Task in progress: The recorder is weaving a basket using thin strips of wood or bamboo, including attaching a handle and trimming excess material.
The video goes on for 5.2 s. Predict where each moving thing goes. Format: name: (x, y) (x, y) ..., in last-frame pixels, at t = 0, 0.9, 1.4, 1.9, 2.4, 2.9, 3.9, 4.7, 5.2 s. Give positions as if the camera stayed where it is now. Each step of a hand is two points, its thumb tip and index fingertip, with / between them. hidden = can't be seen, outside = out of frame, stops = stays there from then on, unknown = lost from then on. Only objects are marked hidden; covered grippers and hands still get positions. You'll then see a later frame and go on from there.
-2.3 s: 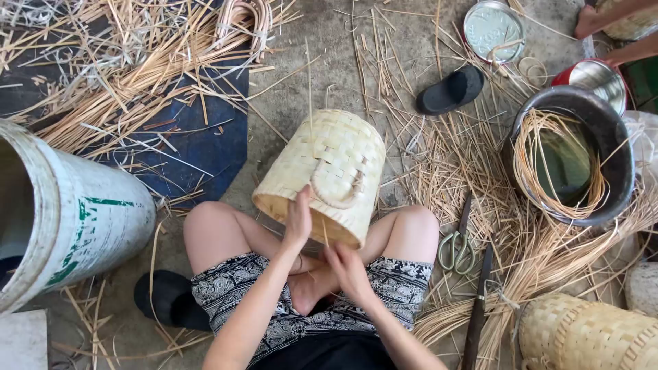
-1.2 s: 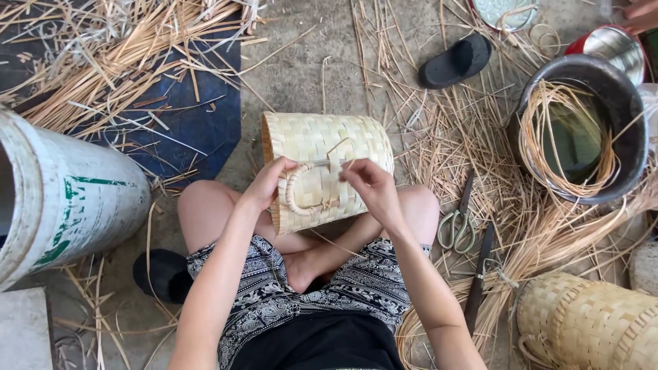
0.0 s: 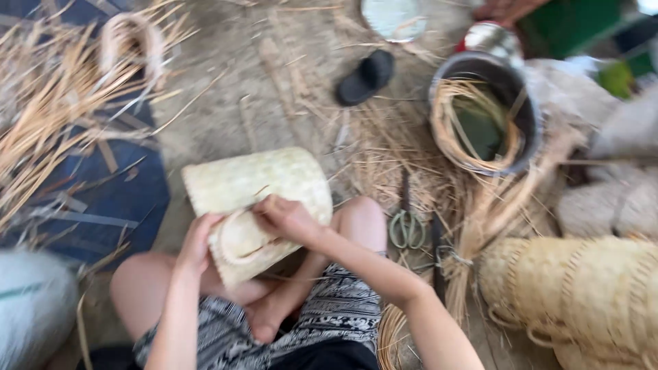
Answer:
woven bamboo basket with loop handles: (257, 211) hidden hidden (240, 208) (221, 230) (258, 216) (241, 227) (246, 248) (240, 250)
thin binding strip: (263, 191) hidden hidden (330, 311) (416, 293) (278, 232) hidden hidden (298, 244)
right hand: (259, 218)/(258, 208) (274, 253)/(278, 237) unknown

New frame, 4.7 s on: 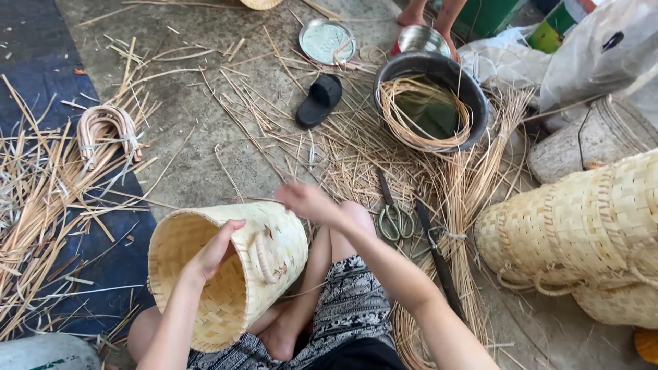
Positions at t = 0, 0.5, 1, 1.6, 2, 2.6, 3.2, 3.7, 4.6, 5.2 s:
woven bamboo basket with loop handles: (226, 272) (221, 276) (232, 252) (236, 238) (239, 245) (239, 234) (243, 246) (222, 247) (229, 250) (238, 255)
thin binding strip: hidden (275, 257) (393, 136) (325, 235) (252, 252) (259, 257) (265, 261) (260, 312) outside (253, 326)
left hand: (241, 221)/(260, 226) (249, 227)/(257, 229) (236, 224)/(254, 232) (233, 234)/(247, 238) (227, 238)/(243, 242) (240, 266)/(188, 215) (226, 242)/(208, 215) (203, 228)/(210, 224) (217, 231)/(219, 224) (224, 240)/(227, 234)
right hand: (280, 197)/(279, 197) (273, 229)/(277, 225) (500, 51)/(471, 66) (378, 182)/(332, 178) (272, 277)/(273, 253) (240, 294)/(250, 288) (297, 263)/(301, 258) unknown

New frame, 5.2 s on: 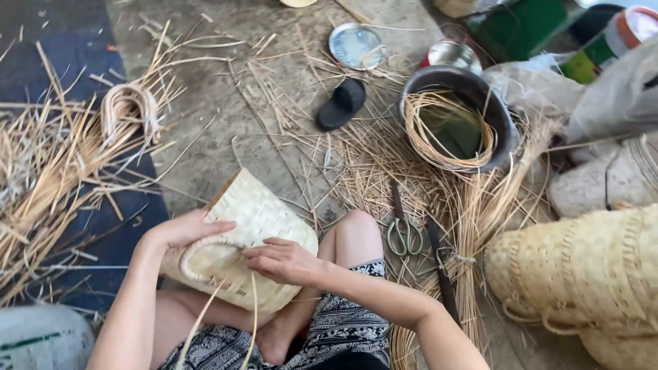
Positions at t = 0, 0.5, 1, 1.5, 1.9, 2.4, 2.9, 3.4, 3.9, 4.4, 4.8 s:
woven bamboo basket with loop handles: (245, 245) (213, 199) (243, 209) (241, 207) (253, 210) (227, 214) (250, 211) (252, 208) (231, 216) (220, 223) (220, 228)
thin binding strip: (253, 313) (281, 299) (268, 315) (264, 314) (272, 217) (309, 291) (312, 258) (314, 242) (315, 232) (269, 294) (274, 298)
metal needle: hidden hidden hidden hidden (251, 131) (352, 122) hidden hidden hidden (261, 242) (264, 252)
left hand: (234, 228)/(237, 223) (255, 249)/(242, 254) (272, 272)/(276, 256) (264, 265)/(266, 262) (267, 266)/(276, 256) (268, 271)/(269, 256) (273, 276)/(277, 259) (270, 283)/(272, 269) (274, 278)/(269, 260) (227, 242)/(227, 249) (229, 249)/(235, 252)
right hand: (259, 269)/(251, 261) (264, 231)/(262, 223) (257, 234)/(262, 234) (253, 248)/(258, 246) (266, 183)/(265, 181) (369, 154)/(358, 144) (282, 244)/(283, 241) (285, 256)/(286, 252) (255, 248)/(253, 243) (263, 252)/(275, 237) (278, 258)/(283, 262)

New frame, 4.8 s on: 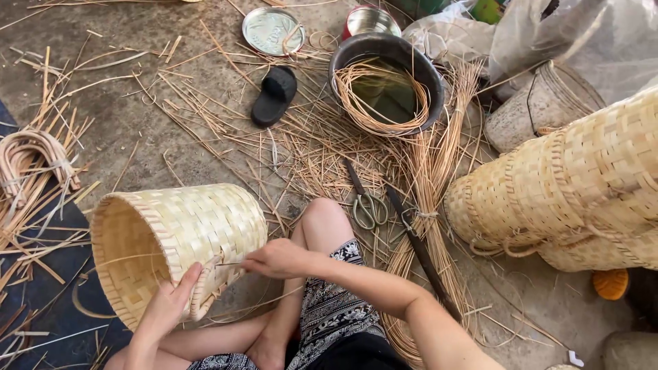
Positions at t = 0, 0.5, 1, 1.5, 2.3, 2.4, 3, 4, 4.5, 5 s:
woven bamboo basket with loop handles: (177, 252) (178, 250) (162, 255) (190, 227) (165, 243) (149, 235) (201, 239) (201, 246) (207, 248) (202, 258)
thin binding strip: (252, 305) (262, 303) (213, 271) (290, 268) (279, 275) (274, 278) hidden (338, 226) (250, 227) (288, 332)
metal needle: (229, 264) hidden hidden hidden hidden hidden hidden hidden hidden (201, 246)
left hand: (193, 270)/(201, 270) (195, 271)/(196, 286) (242, 286)/(227, 297) (245, 288)/(237, 277) (240, 263)/(233, 265) (230, 254)/(226, 262) (204, 243)/(215, 242) (178, 242)/(195, 234) (168, 244)/(183, 234) (172, 261)/(190, 254)
right hand: (246, 265)/(253, 267) (268, 264)/(265, 261) (244, 269)/(241, 259) (231, 262)/(240, 254) (200, 259)/(207, 249) (189, 254)/(193, 244) (259, 244)/(250, 240) (435, 209)/(434, 204) (443, 128)/(442, 149) (217, 232)/(208, 226)

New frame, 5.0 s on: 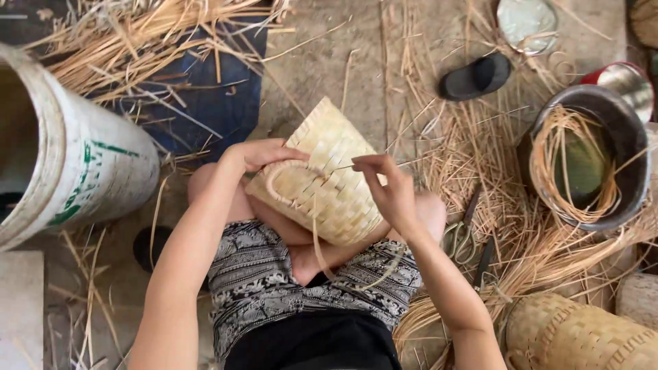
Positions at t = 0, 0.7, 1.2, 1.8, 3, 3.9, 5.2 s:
woven bamboo basket with loop handles: (321, 173) (326, 166) (328, 166) (326, 148) (337, 154) (339, 151) (348, 155)
thin binding strip: (350, 287) (313, 303) (330, 278) (339, 234) (386, 219) (353, 195) (348, 188)
left hand: (306, 156)/(313, 162) (302, 151)/(310, 157) (311, 148)/(318, 151) (324, 208)/(323, 209) (333, 225)/(334, 200) (334, 231)/(332, 205) (322, 219)/(328, 207)
right hand: (365, 167)/(364, 157) (341, 196)/(336, 184) (351, 170)/(344, 156) (331, 176)/(334, 179) (427, 160)/(424, 149) (346, 169)/(353, 169) (348, 188)/(352, 187)

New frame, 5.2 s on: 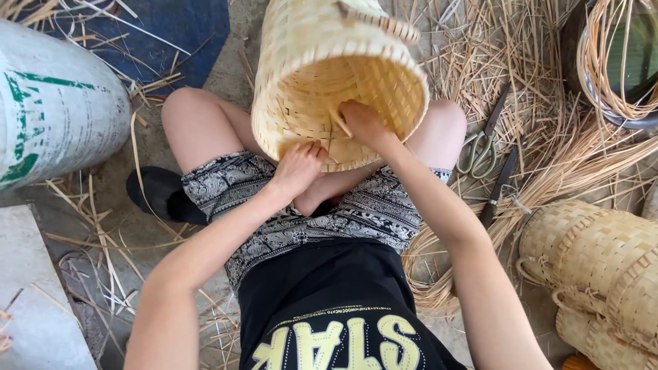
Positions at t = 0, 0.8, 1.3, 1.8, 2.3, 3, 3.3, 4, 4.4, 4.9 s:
woven bamboo basket with loop handles: (337, 82) (349, 63) (363, 67) (331, 67) (329, 56) (362, 79) (354, 77) (349, 84) (342, 84) (332, 83)
thin binding strip: (339, 123) (338, 85) (346, 79) (310, 129) (354, 166) (375, 142) (376, 142) (380, 142) (375, 171) (359, 215)
left hand: (310, 161)/(316, 148) (314, 159)/(308, 135) (312, 156)/(309, 139) (299, 154)/(294, 135) (353, 149)/(338, 118) (376, 161)/(368, 138) (380, 165)/(372, 135) (368, 157)/(373, 120) (387, 163)/(372, 119) (390, 155)/(368, 113)
right hand: (339, 124)/(344, 122) (329, 138)/(332, 131) (327, 142)/(326, 136) (322, 144)/(321, 136) (348, 104)/(356, 100) (377, 105)/(382, 119) (348, 111)/(360, 114) (378, 166)/(386, 166) (381, 198)/(384, 204) (393, 254)/(400, 256)

